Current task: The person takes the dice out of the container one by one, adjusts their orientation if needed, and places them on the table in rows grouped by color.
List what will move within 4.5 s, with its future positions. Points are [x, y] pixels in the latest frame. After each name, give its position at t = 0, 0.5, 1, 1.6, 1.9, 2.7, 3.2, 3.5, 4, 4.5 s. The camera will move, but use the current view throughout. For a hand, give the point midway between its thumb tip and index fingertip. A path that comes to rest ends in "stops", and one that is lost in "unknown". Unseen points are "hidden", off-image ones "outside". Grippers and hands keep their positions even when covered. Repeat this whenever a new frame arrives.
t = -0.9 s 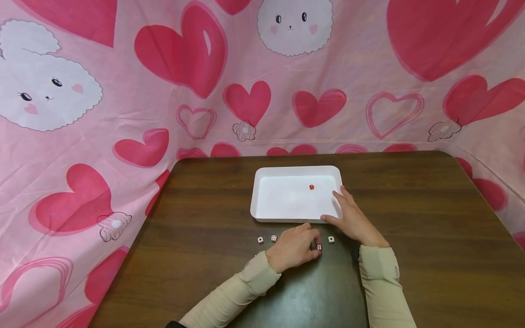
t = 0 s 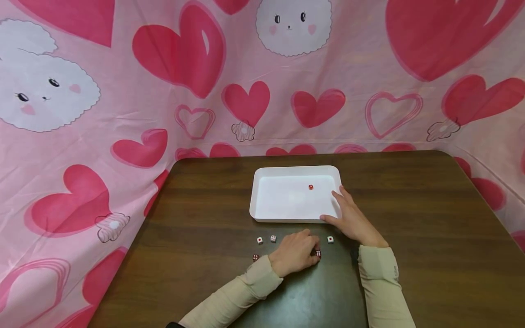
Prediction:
left hand: [318, 259] [318, 257] [317, 257] [317, 258] [317, 257] [306, 231] [300, 209] [300, 197] [308, 179] [309, 171]

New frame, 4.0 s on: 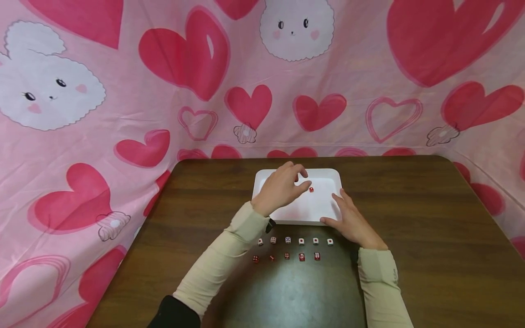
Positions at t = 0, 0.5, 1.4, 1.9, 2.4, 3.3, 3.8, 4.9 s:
left hand: [309, 181] [310, 174] [313, 182] [313, 188] [313, 193] [313, 199] stops

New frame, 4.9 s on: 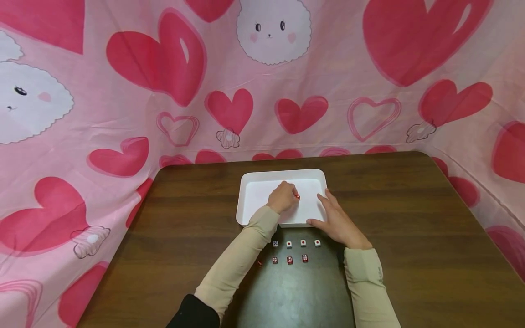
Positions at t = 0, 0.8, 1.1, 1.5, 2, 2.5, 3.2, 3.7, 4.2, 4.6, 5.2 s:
red die: [298, 197] [296, 189] [296, 188] [296, 189] [297, 191] [299, 196] [303, 207] [308, 216] [311, 223] [315, 230] [316, 238]
left hand: [297, 200] [295, 193] [295, 193] [296, 193] [296, 195] [299, 200] [303, 211] [309, 218] [312, 226] [315, 234] [317, 241]

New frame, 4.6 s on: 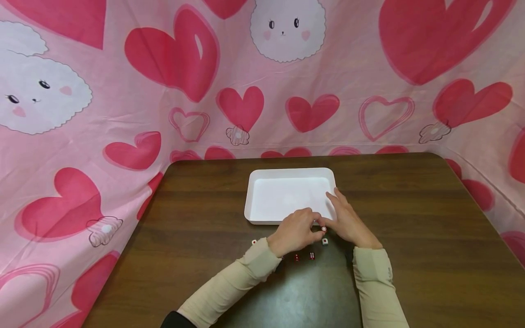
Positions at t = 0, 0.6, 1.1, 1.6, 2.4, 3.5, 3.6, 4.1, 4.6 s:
red die: [324, 230] [325, 237] [327, 243] [327, 250] [328, 254] stops
left hand: [325, 233] [327, 240] [328, 246] [328, 254] [329, 258] stops

